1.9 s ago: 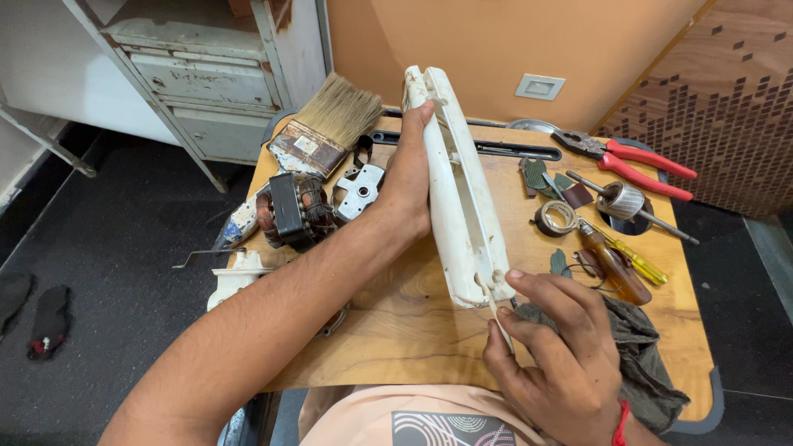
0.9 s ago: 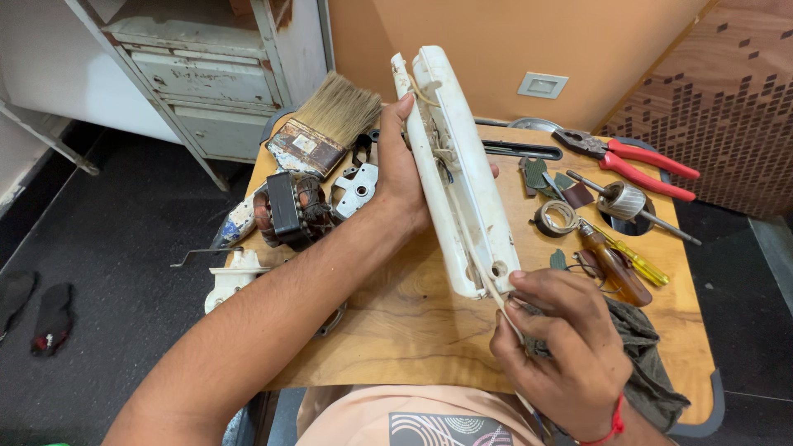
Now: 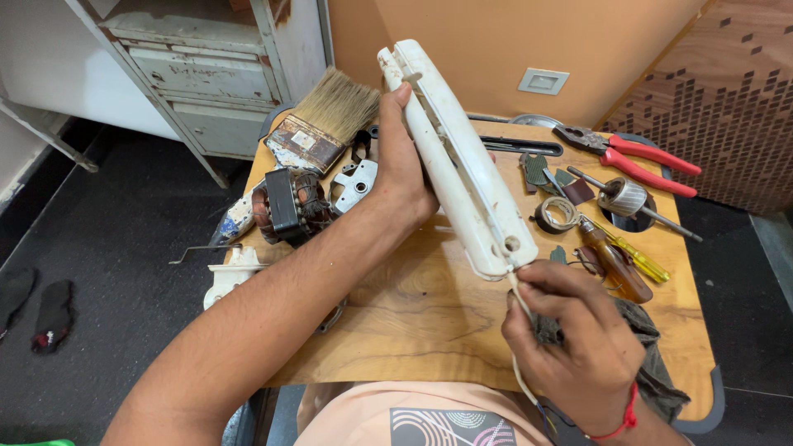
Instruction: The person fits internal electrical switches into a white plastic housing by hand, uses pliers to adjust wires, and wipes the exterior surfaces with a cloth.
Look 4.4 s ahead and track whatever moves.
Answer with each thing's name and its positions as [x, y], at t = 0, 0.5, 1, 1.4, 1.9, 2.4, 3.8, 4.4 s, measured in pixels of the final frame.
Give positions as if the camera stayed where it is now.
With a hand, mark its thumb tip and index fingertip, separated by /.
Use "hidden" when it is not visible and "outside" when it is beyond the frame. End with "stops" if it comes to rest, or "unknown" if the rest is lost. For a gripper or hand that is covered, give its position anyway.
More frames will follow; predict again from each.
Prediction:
white plastic switch housing with cord: [456, 164] [465, 165] [457, 165] [455, 165] [463, 177] [465, 206] [461, 221] [466, 233]
left hand: [402, 87]/[451, 104] [413, 92]/[466, 100] [398, 102]/[456, 110] [405, 102]/[454, 105] [423, 118]/[473, 127] [414, 127]/[463, 142] [459, 153]/[468, 159] [472, 169]/[466, 166]
right hand: [514, 295]/[533, 291] [495, 307]/[507, 298] [503, 307]/[519, 308] [527, 262]/[541, 246] [483, 222]/[487, 165] [486, 270]/[507, 203] [538, 243]/[518, 213] [424, 70]/[413, 77]

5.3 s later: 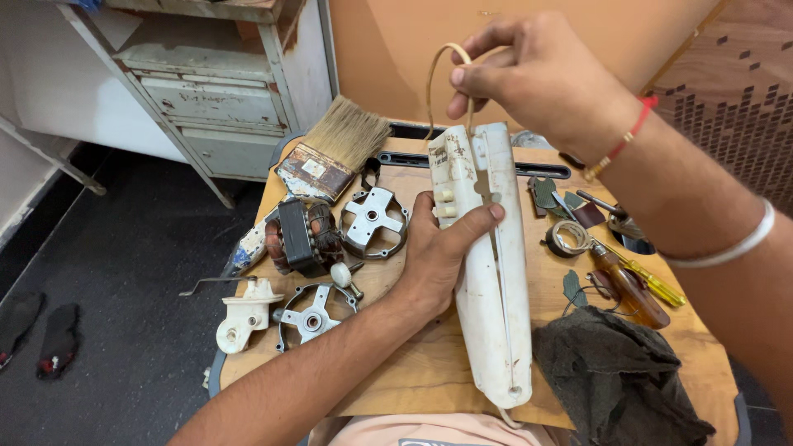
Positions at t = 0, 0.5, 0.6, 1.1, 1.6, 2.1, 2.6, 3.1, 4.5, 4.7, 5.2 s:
left hand: [491, 210]/[467, 193] [506, 210]/[469, 190] [507, 208]/[472, 186] [493, 204]/[470, 185] [491, 205]/[483, 186] [497, 220]/[486, 186] [508, 228]/[490, 190] [505, 230]/[490, 190] [506, 229]/[491, 178] [512, 231]/[491, 186] [510, 226]/[493, 179]
right hand: [458, 76]/[459, 63] [509, 115]/[520, 79] [523, 88]/[546, 63] [552, 100]/[578, 102] [536, 108]/[559, 107] [509, 127]/[543, 114] [507, 123]/[544, 107] [511, 130]/[546, 109] [502, 148]/[459, 163] stops

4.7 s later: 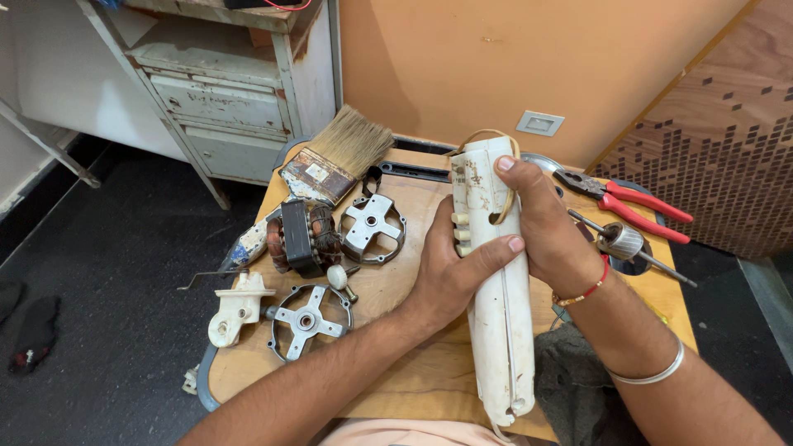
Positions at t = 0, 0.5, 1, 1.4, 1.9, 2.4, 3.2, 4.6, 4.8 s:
white plastic switch housing with cord: [498, 278] [498, 276] [505, 278] [491, 260] [503, 236] [505, 228] [500, 232] [492, 216] [490, 214]
left hand: [512, 241]/[491, 198] [511, 235]/[494, 191] [526, 239]/[510, 196] [484, 190]/[471, 181] [452, 155]/[458, 159] [516, 179]/[501, 166] [505, 192]/[490, 189] [465, 171]/[494, 181] [465, 170]/[493, 179]
right hand: [508, 162]/[467, 175] [508, 164]/[464, 180] [509, 154]/[462, 169] [525, 265]/[529, 207] [529, 318]/[559, 258] [580, 300]/[542, 268] [534, 327]/[571, 251] [533, 323]/[582, 268] [534, 323]/[580, 267]

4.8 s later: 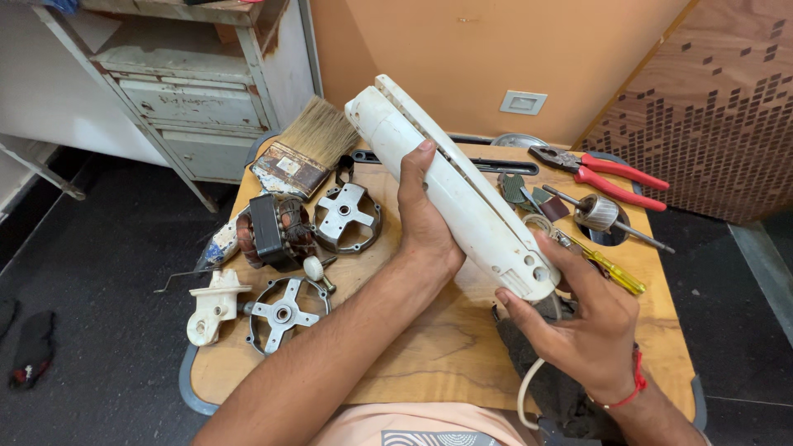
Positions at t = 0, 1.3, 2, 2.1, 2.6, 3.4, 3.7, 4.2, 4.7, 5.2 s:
white plastic switch housing with cord: [454, 190] [497, 214] [500, 215] [497, 208] [481, 227] [449, 220] [446, 213] [457, 211] [460, 201] [460, 202]
left hand: [425, 147]/[458, 154] [504, 202]/[521, 195] [500, 244]/[512, 196] [478, 229]/[491, 161] [438, 161]/[451, 140] [344, 142]/[395, 138] [415, 163]/[423, 163] [404, 144]/[430, 153] [409, 138]/[435, 150] [411, 134]/[443, 143]
right hand: [503, 295]/[543, 236] [507, 104]/[462, 115] [484, 156]/[448, 134] [456, 173]/[457, 124] [439, 221]/[458, 126] [508, 271]/[505, 251] [485, 277]/[509, 246] [534, 306]/[544, 238] [557, 279]/[575, 242] [521, 290]/[526, 236]

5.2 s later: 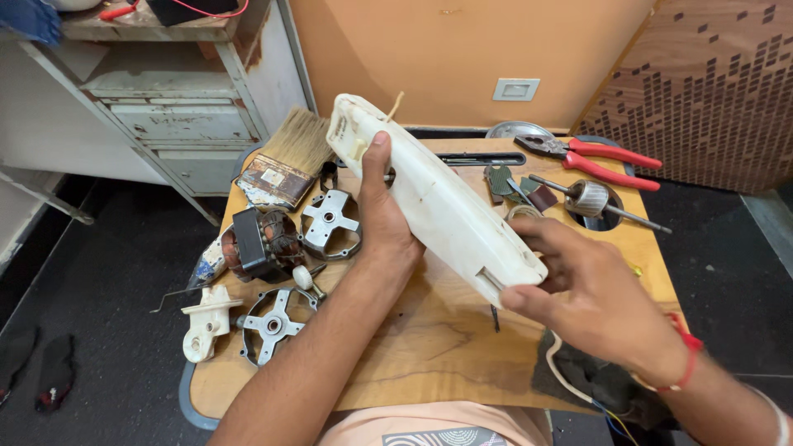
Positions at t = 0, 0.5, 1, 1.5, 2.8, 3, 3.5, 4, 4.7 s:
white plastic switch housing with cord: [436, 202] [428, 196] [449, 176] [453, 178] [454, 188] [451, 183] [463, 179] [456, 186] [501, 225]
left hand: [378, 138]/[417, 143] [376, 139]/[400, 138] [460, 160]/[458, 156] [442, 143]/[451, 145] [450, 148]/[468, 154] [449, 147]/[463, 151] [433, 137]/[451, 143] [441, 138]/[448, 139] [519, 191]/[519, 170]
right hand: [502, 287]/[507, 230] [495, 264]/[488, 241] [535, 203]/[483, 213] [495, 275]/[536, 182] [468, 273]/[468, 191] [468, 275]/[460, 197] [520, 261]/[535, 185] [508, 294]/[524, 235] [421, 49]/[415, 94]

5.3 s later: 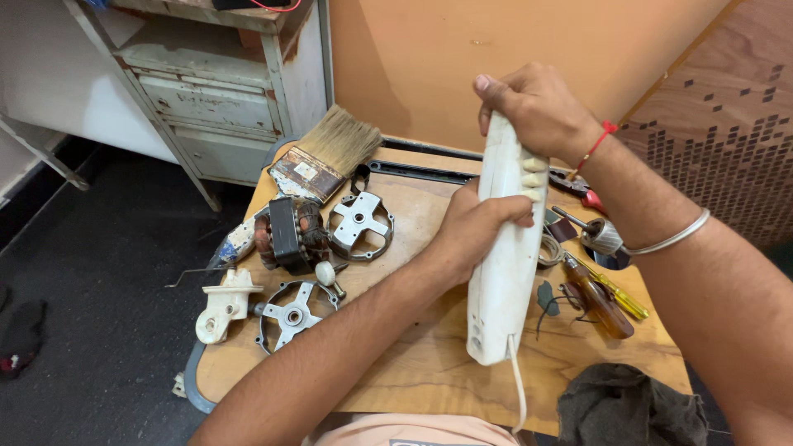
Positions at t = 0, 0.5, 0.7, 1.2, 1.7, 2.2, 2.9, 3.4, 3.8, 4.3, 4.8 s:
white plastic switch housing with cord: [508, 235] [503, 216] [492, 208] [454, 246] [448, 240] [463, 234] [464, 240] [449, 253] [444, 263] [447, 250] [448, 256]
dark grey cloth: [626, 406] [626, 406] [626, 406] [626, 406] [626, 406] [613, 315] [508, 193] [447, 219] [484, 207] [411, 251] [490, 201]
left hand: [523, 212]/[527, 202] [535, 231]/[521, 204] [516, 224]/[509, 201] [471, 266]/[454, 243] [464, 256]/[452, 240] [478, 260]/[438, 227] [461, 270]/[438, 235] [446, 277]/[425, 249] [439, 308]/[410, 272] [438, 300]/[413, 269] [439, 301]/[411, 259]
right hand: [480, 82]/[490, 127] [505, 63]/[515, 109] [587, 27]/[542, 60] [519, 172]/[519, 148] [639, 389]/[631, 365] [633, 321]/[636, 299] [508, 166]/[502, 151] [456, 215]/[452, 202] [485, 191]/[485, 184] [427, 246]/[427, 238] [498, 178]/[493, 163]

